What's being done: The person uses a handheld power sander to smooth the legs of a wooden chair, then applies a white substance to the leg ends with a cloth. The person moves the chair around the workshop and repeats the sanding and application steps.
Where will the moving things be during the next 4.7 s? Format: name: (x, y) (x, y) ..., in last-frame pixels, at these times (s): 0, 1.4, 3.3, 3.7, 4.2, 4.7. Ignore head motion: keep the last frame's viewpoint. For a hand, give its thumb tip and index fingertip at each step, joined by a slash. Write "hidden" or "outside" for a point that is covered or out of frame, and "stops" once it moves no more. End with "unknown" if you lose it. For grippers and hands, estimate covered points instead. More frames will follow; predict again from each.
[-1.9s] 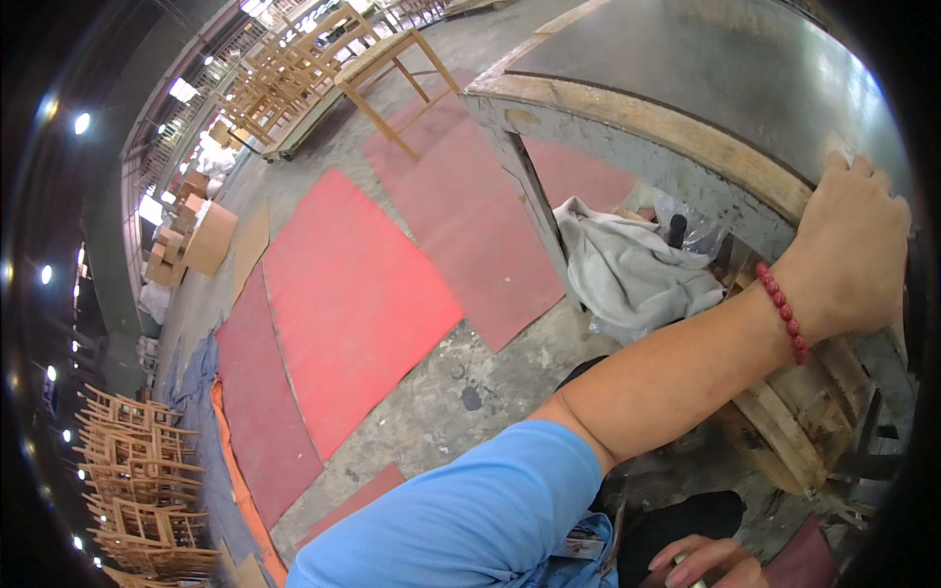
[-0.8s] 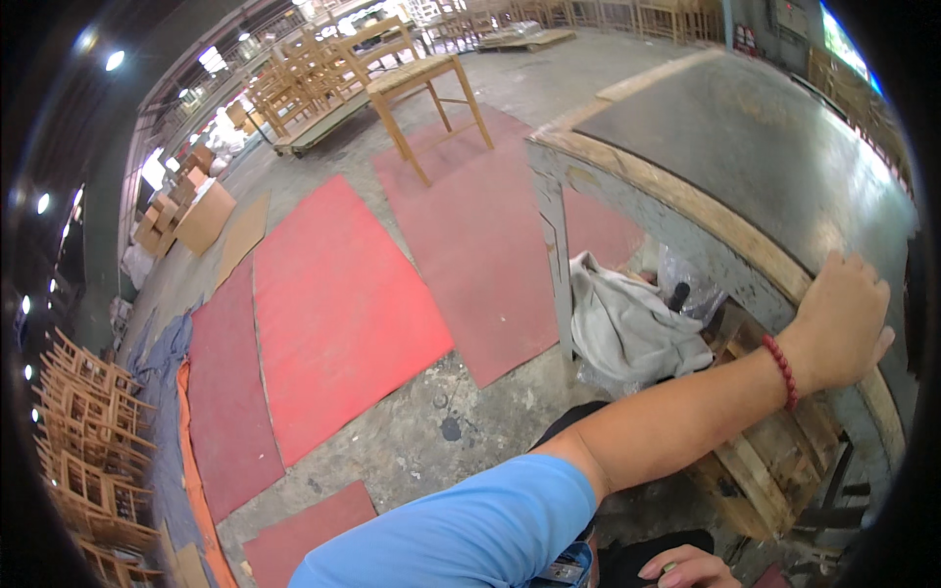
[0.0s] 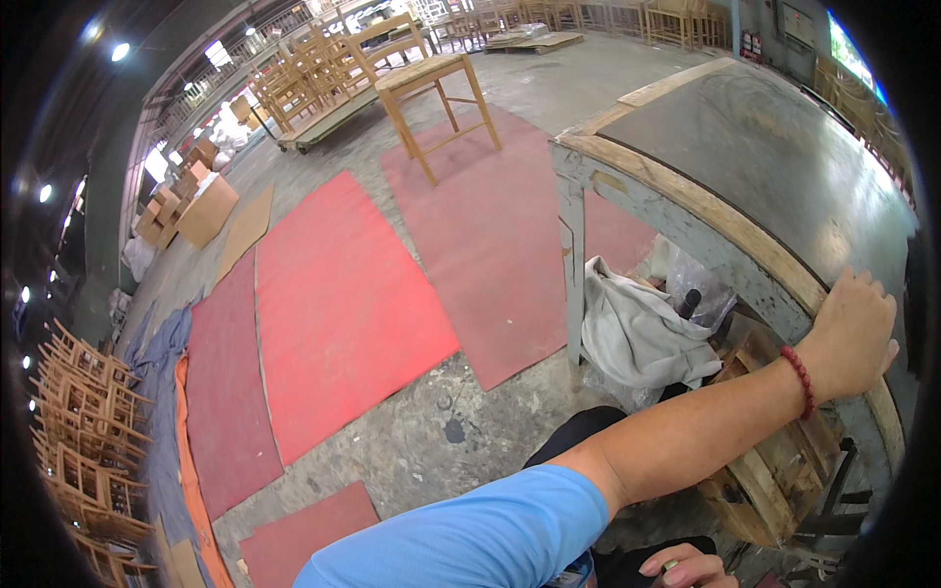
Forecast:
smartphone: (675, 569) (724, 528) hidden hidden hidden hidden
left hand: (884, 349)/(871, 323) (890, 343)/(875, 311) (656, 570)/(671, 539) outside unknown
right hand: outside (733, 546)/(724, 509) unknown

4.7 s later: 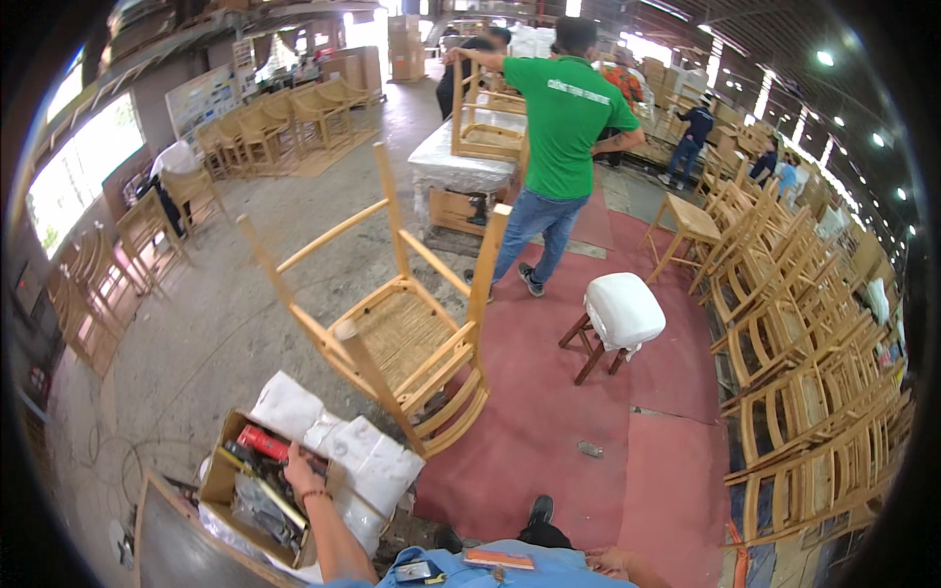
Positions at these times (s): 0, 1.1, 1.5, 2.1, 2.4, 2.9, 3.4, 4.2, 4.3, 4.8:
red power sander with yellow disc: (268, 444) (551, 303) (631, 300) (621, 276) (608, 255) (572, 202) (531, 184) (539, 168) (537, 177) (495, 155)
left hand: (294, 442)/(300, 452) (579, 389)/(565, 380) (485, 235)/(461, 208) (494, 219)/(486, 218) (501, 219)/(496, 218) (472, 220)/(491, 227) (469, 220)/(487, 227) (478, 222)/(498, 233) (480, 222)/(500, 234) (490, 222)/(503, 233)
right hand: (585, 565)/(583, 559) (568, 318)/(549, 300) (624, 321)/(615, 307) (616, 302)/(613, 282) (604, 282)/(602, 265) (593, 227)/(567, 198) (551, 187)/(521, 174) (567, 176)/(538, 160) (570, 185)/(538, 170) (524, 159)/(502, 145)

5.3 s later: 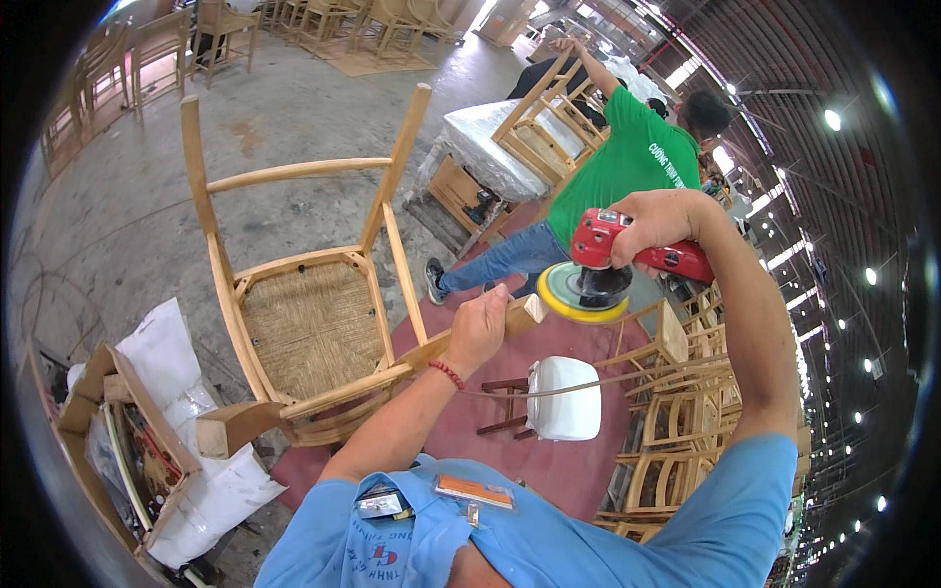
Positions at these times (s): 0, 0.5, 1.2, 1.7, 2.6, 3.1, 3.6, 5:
red power sander with yellow disc: (609, 253) (611, 274) (519, 220) (540, 227) (213, 387) (232, 331) (376, 147) (295, 70)
left hand: (500, 288)/(508, 304) (493, 284)/(504, 303) (466, 287)/(473, 297) (476, 288)/(479, 284) (248, 376)/(216, 348) (261, 370)/(235, 351) outside outside
right hand: (622, 267)/(615, 253) (628, 298)/(607, 261) (550, 237)/(512, 203) (569, 249)/(535, 215) (266, 409)/(199, 336) (274, 354)/(218, 278) (402, 165)/(371, 125) (313, 71)/(287, 60)

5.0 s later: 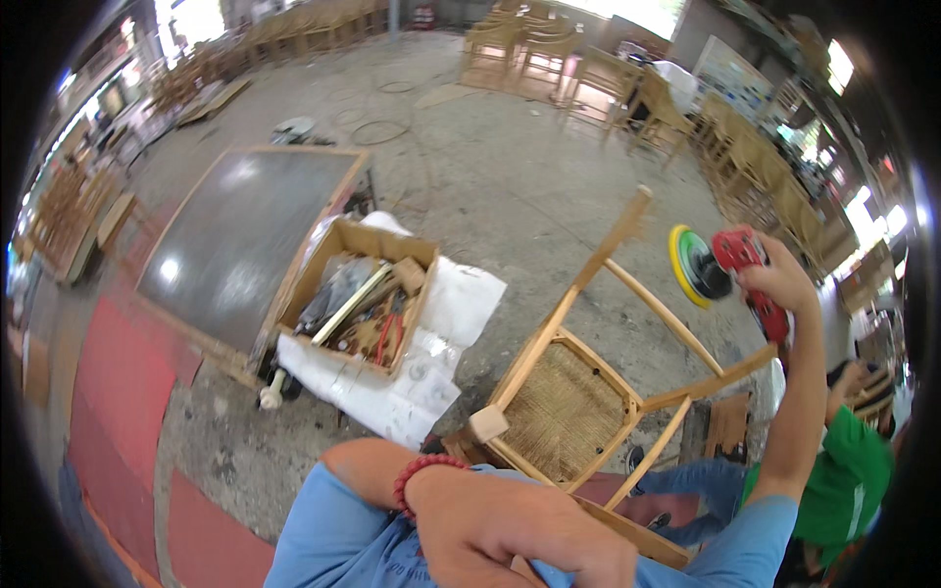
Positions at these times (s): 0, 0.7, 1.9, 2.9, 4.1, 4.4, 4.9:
red power sander with yellow disc: (732, 262) (687, 191) (802, 261) (808, 351) outside outside (374, 429)
left hand: outside (515, 441)/(504, 442) (506, 438)/(500, 439) (492, 409)/(480, 427) (479, 448)/(474, 399) outside/(544, 580) (365, 513)/(372, 486)
right hand: (743, 279)/(731, 244) (692, 191)/(693, 187) (805, 268)/(803, 260) (812, 354)/(811, 351) outside outside (453, 570)/(461, 529)

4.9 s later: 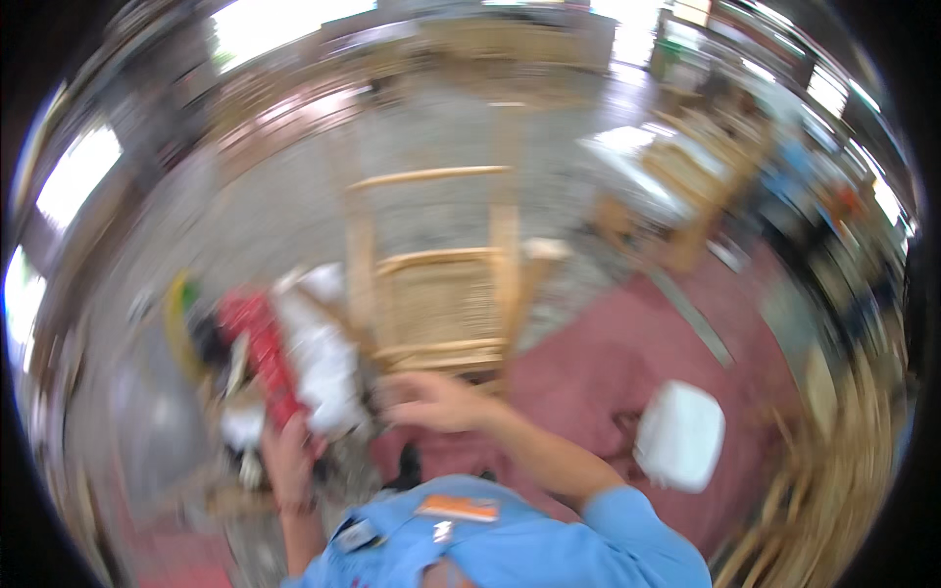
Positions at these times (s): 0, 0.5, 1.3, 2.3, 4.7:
red power sander with yellow disc: (250, 338) (226, 308) (261, 301) stops
white plastic hand tool: (250, 470) (250, 470) (250, 470) (253, 442) (623, 195)
left hand: (296, 414)/(294, 400) (253, 326)/(255, 334) (237, 360)/(230, 356) (252, 455)/(256, 444) (340, 292)/(329, 282)
right hand: (394, 417)/(378, 388) (514, 452)/(519, 456) (478, 426)/(478, 430) (425, 411)/(422, 402) (589, 200)/(599, 189)

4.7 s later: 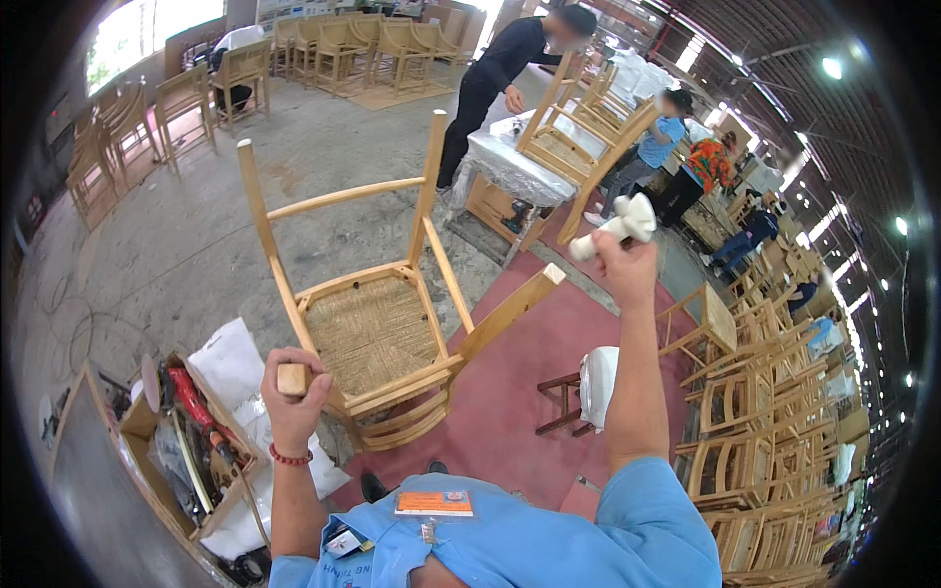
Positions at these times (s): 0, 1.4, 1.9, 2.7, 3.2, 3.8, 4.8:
white plastic hand tool: (617, 228) (604, 247) (601, 248) (455, 87) (467, 95) (258, 105) (388, 82)
left hand: (326, 376)/(306, 367) (331, 383)/(308, 372) (337, 386)/(314, 372) (291, 374)/(322, 398) (285, 372)/(327, 408) (277, 370)/(334, 401) (305, 384)/(322, 403)
right hand: (587, 233)/(590, 220) (575, 262)/(581, 247) (579, 256)/(585, 250) (443, 97)/(454, 98) (452, 99)/(463, 101) (255, 125)/(262, 124) (374, 95)/(381, 96)

